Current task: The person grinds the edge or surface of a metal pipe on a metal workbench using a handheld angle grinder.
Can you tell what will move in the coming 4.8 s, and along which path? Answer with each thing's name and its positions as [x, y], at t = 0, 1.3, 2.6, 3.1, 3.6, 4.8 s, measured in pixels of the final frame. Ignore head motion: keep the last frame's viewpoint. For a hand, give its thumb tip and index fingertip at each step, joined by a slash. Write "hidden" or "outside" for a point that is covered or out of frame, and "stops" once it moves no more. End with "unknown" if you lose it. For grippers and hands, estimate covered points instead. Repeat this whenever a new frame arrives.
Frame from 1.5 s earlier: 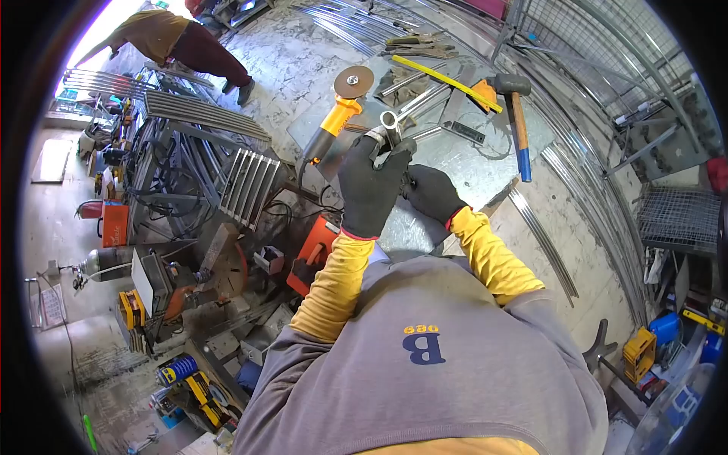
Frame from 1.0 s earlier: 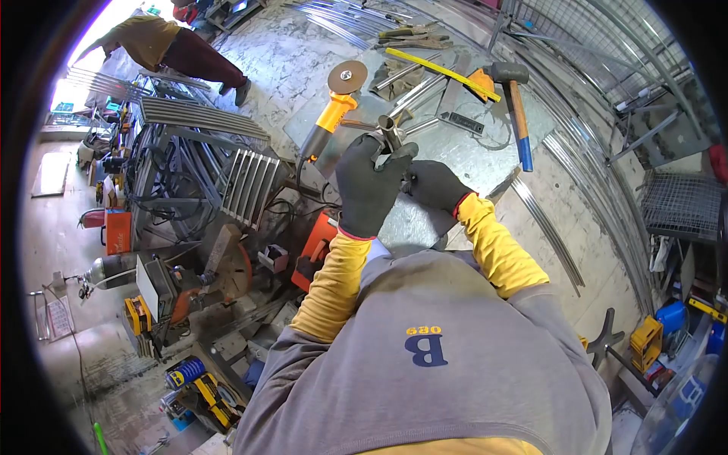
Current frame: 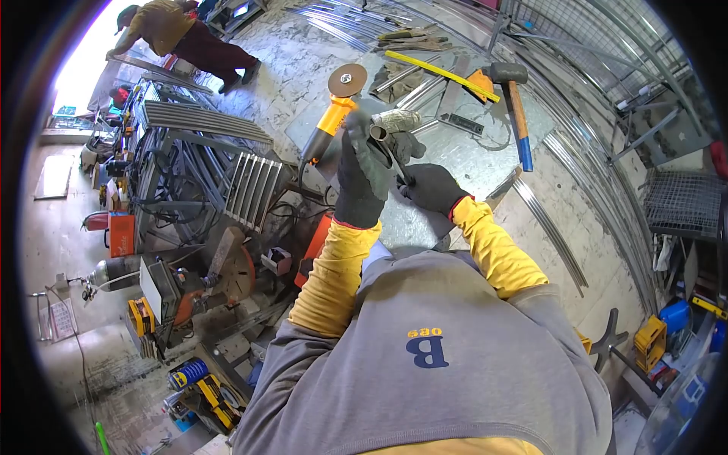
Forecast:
long steel pipe: [392, 159] [406, 148] [397, 140] [394, 200] [399, 181] [380, 185]
short steel pipe: [499, 188] [499, 188] [499, 188] [499, 188] [502, 190] [390, 130]
left hand: [338, 114]/[405, 123] [417, 122]/[412, 108] [406, 140]/[405, 139] [408, 194]/[405, 177] [412, 189]/[402, 168] [401, 183]/[387, 164]
right hand: [402, 189]/[403, 181] [403, 188]/[406, 181] [395, 204]/[407, 190] [498, 215]/[494, 208] [500, 195]/[503, 181] [415, 138]/[408, 124]

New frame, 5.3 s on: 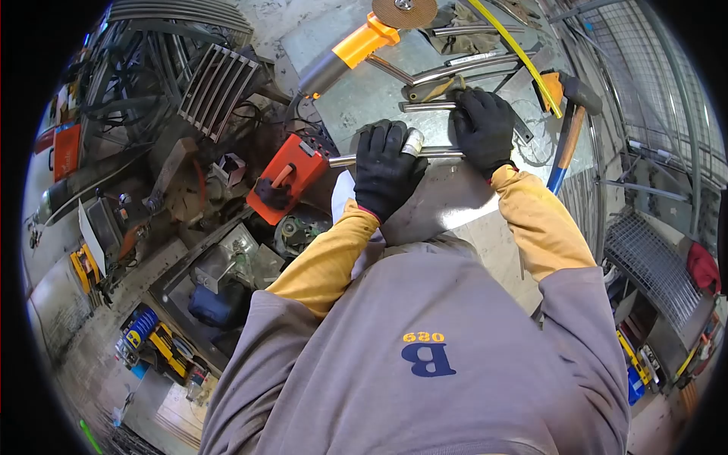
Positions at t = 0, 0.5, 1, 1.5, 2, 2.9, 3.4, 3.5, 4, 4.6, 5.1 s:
long steel pipe: [397, 155] [396, 154] [396, 154] [414, 153] [421, 151] [422, 156] [423, 169] [423, 168] [418, 180] [420, 193] [413, 215]
short steel pipe: [441, 107] [441, 104] [442, 109] [508, 170] [504, 205] [509, 219] [506, 219] [508, 217] [534, 219] [522, 144] [523, 147]
left hand: [423, 162]/[417, 134] [425, 163]/[417, 135] [425, 163]/[416, 135] [424, 163]/[418, 137] [421, 162]/[420, 138] [420, 167]/[421, 143] [418, 189]/[421, 164] [415, 188]/[420, 165] [407, 188]/[418, 170] [427, 200]/[422, 178] [426, 216]/[426, 206]
right hand: [459, 113]/[460, 97] [460, 112]/[458, 96] [459, 113]/[454, 96] [501, 186]/[505, 172] [489, 208]/[500, 193] [501, 223]/[500, 203] [493, 226]/[499, 207] [498, 223]/[502, 205] [518, 219]/[522, 200] [517, 150]/[524, 133] [517, 150]/[524, 134]

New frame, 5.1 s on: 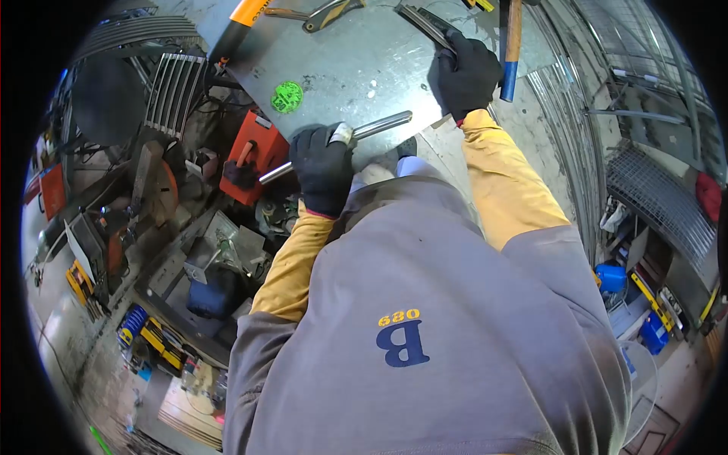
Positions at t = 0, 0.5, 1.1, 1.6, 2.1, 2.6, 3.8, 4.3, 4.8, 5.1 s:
long steel pipe: [337, 142] [344, 165] [347, 164] [347, 162] [346, 163] [344, 163] [342, 164] [344, 166] stops
left hand: [353, 141]/[348, 129] [359, 163]/[353, 148] [352, 162]/[355, 146] [354, 160]/[358, 144] [351, 161]/[356, 144] [354, 161]/[355, 147] [353, 165]/[353, 145] [356, 166]/[353, 147] stops

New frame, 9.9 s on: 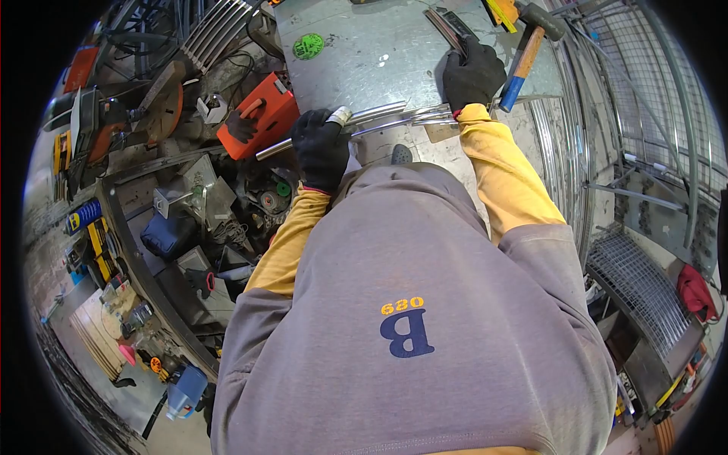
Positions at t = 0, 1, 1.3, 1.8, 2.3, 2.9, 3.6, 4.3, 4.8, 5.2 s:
left hand: [346, 128]/[345, 111] [350, 129]/[347, 111] [347, 128]/[345, 111] [342, 130]/[344, 111] [352, 126]/[346, 110] [355, 124]/[346, 109] [355, 123]/[349, 110] [346, 127]/[343, 116] [347, 132]/[339, 111] [309, 147]/[298, 125]
right hand: [454, 49]/[465, 38] [455, 48]/[466, 37] [453, 49]/[464, 39] [453, 49]/[465, 37] [455, 52]/[463, 41] [455, 52]/[464, 38] [454, 52]/[462, 38] [448, 52]/[463, 37] [376, 121]/[367, 109] [375, 119]/[368, 109]

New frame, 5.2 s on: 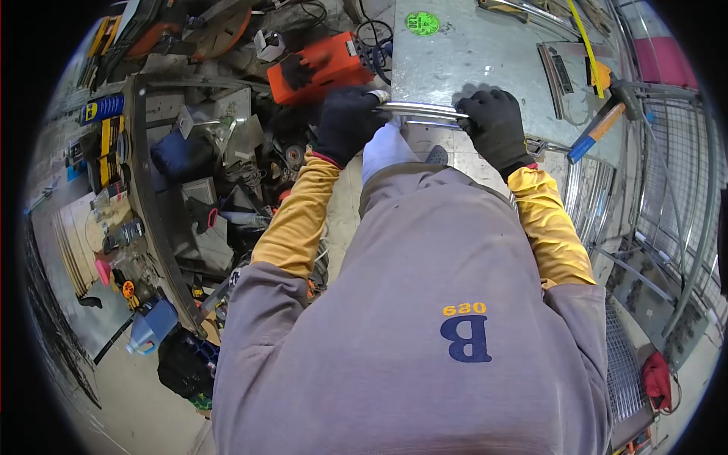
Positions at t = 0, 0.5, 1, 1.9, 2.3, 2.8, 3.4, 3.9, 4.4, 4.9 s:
long steel pipe: [412, 109] [414, 109] [427, 111] [428, 113] [428, 113] [430, 113] [430, 112] [430, 112] [439, 96] [476, 88]
left hand: [387, 119]/[387, 94] [394, 117]/[383, 103] [397, 119]/[388, 103] [385, 117]/[387, 101] [385, 117]/[385, 100] [393, 117]/[386, 101] [387, 117]/[385, 101] [393, 118]/[386, 102] [389, 122]/[389, 125] [408, 110]/[416, 100]
right hand: [463, 120]/[461, 108] [462, 121]/[458, 105] [452, 144]/[441, 139] [450, 104]/[434, 108] [451, 105]/[430, 110] [451, 105]/[430, 110] [449, 105]/[436, 108] [455, 103]/[434, 111] [468, 96]/[454, 101] [512, 87]/[500, 91]

